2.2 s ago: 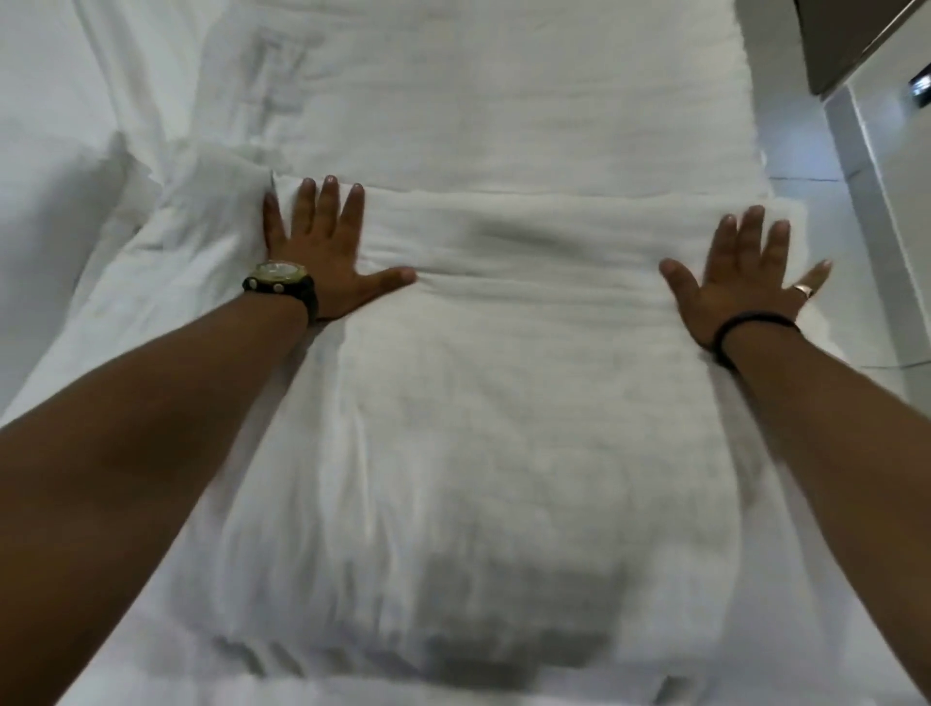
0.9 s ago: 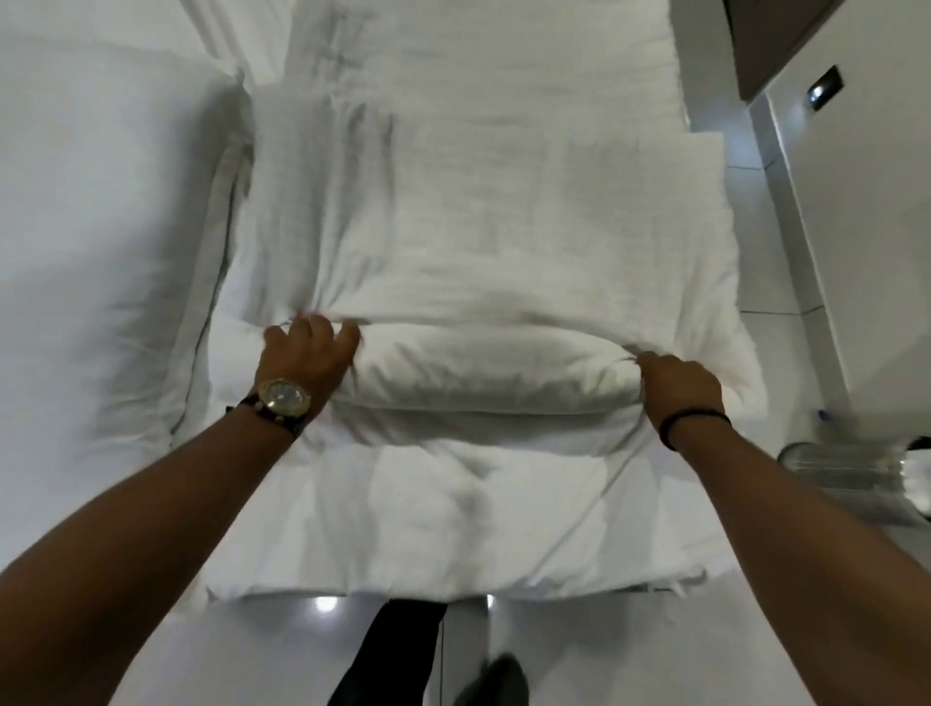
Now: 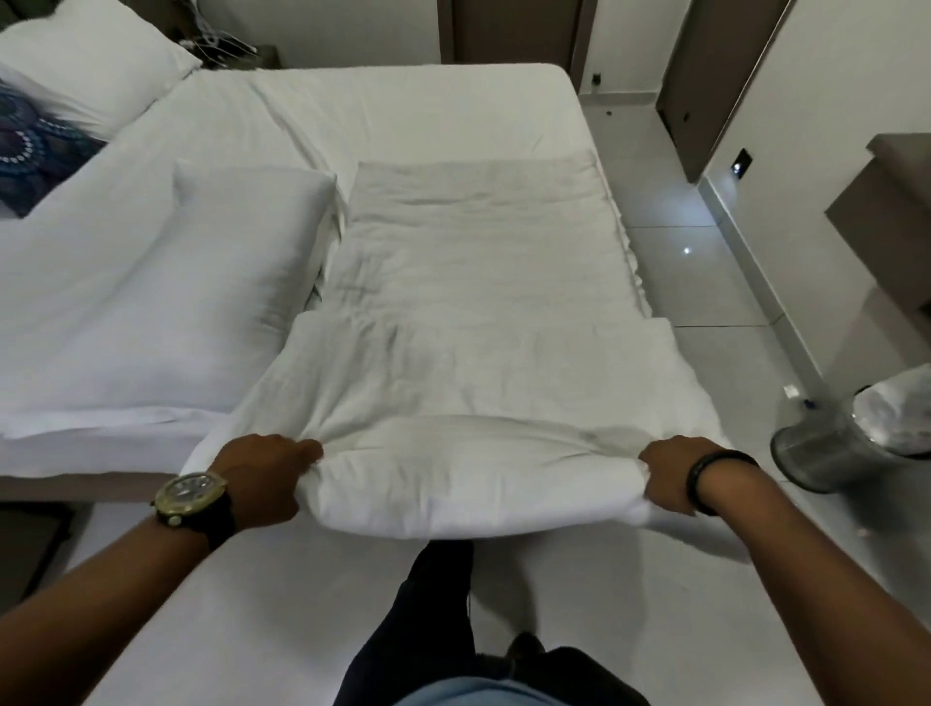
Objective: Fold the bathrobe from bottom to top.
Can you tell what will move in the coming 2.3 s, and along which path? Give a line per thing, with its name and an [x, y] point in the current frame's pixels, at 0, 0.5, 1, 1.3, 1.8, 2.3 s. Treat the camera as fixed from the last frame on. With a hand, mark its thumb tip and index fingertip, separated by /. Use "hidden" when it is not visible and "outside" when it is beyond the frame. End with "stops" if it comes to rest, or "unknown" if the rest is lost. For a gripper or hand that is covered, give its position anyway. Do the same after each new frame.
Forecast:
white striped bathrobe: [480, 371] [469, 274] [476, 244] [476, 271] [477, 270] [473, 260]
left hand: [296, 492]/[324, 452] [304, 277]/[298, 266] [381, 170]/[376, 170] [393, 209]/[389, 209] [430, 226]/[409, 201] [388, 303]/[367, 276]
right hand: [659, 488]/[649, 484] [630, 258]/[631, 266] [591, 159]/[591, 166] [568, 201]/[570, 199] [551, 222]/[573, 210] [535, 301]/[556, 291]

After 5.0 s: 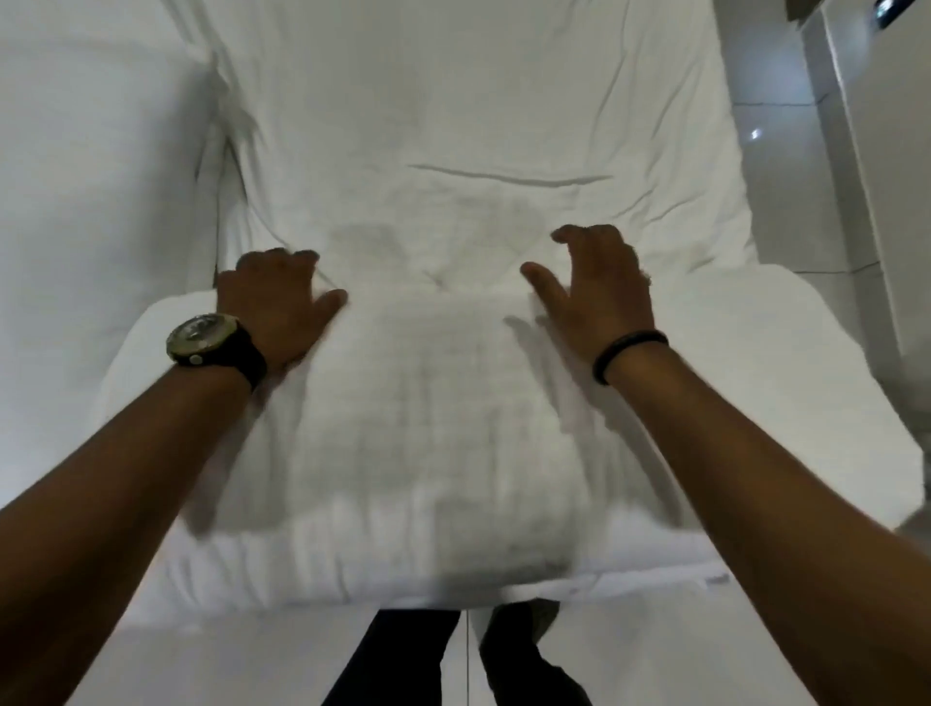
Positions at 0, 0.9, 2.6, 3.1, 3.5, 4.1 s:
white striped bathrobe: [487, 444] [501, 456] [566, 462] [472, 407] [456, 413] [446, 422]
left hand: [351, 288]/[314, 266] [361, 594]/[272, 479] [474, 403]/[499, 403] [355, 358]/[387, 364] [386, 444]/[327, 393] [388, 462]/[325, 424]
right hand: [528, 261]/[558, 237] [591, 562]/[631, 486] [709, 472]/[681, 449] [576, 277]/[579, 317] [590, 457]/[565, 450] [552, 517]/[534, 551]

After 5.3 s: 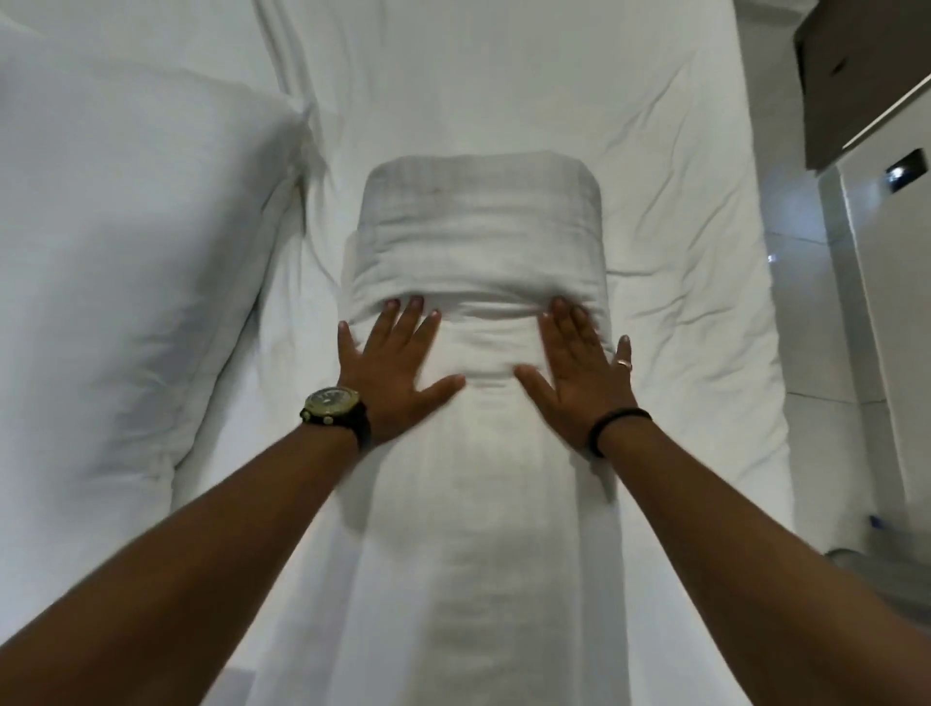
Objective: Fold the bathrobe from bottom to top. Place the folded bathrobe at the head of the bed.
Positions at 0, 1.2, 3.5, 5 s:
white striped bathrobe: [480, 437] [424, 487] outside outside
left hand: [455, 377]/[432, 313] [318, 438]/[317, 485] outside outside
right hand: [526, 366]/[550, 313] [572, 474]/[534, 474] outside outside

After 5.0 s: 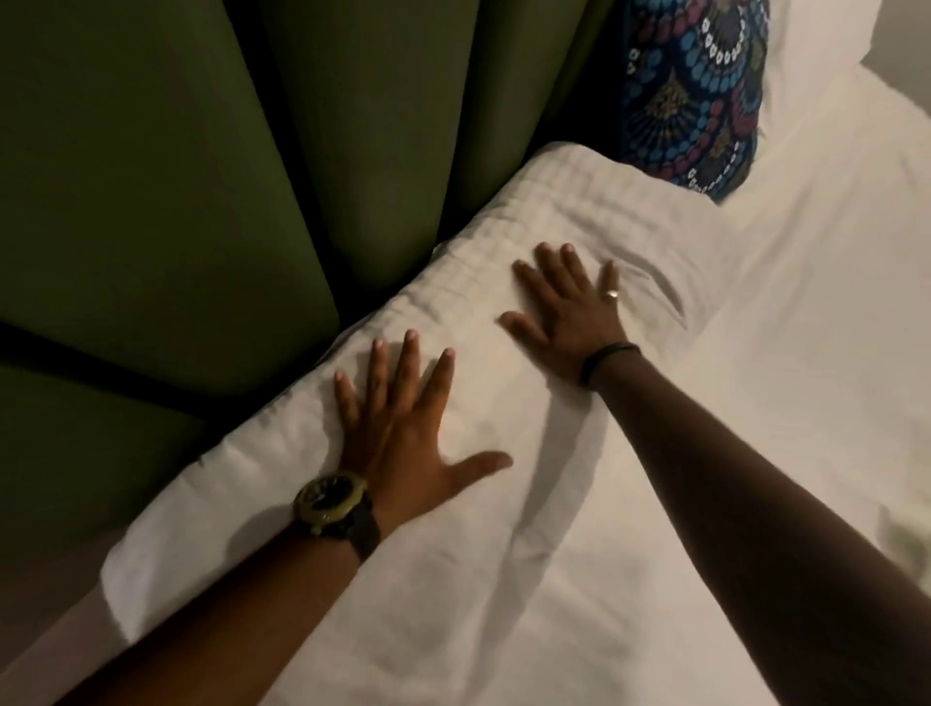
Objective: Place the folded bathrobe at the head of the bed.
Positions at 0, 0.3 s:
left hand: [502, 451]/[440, 345] [508, 441]/[459, 346]
right hand: [514, 310]/[533, 257] [592, 293]/[653, 264]

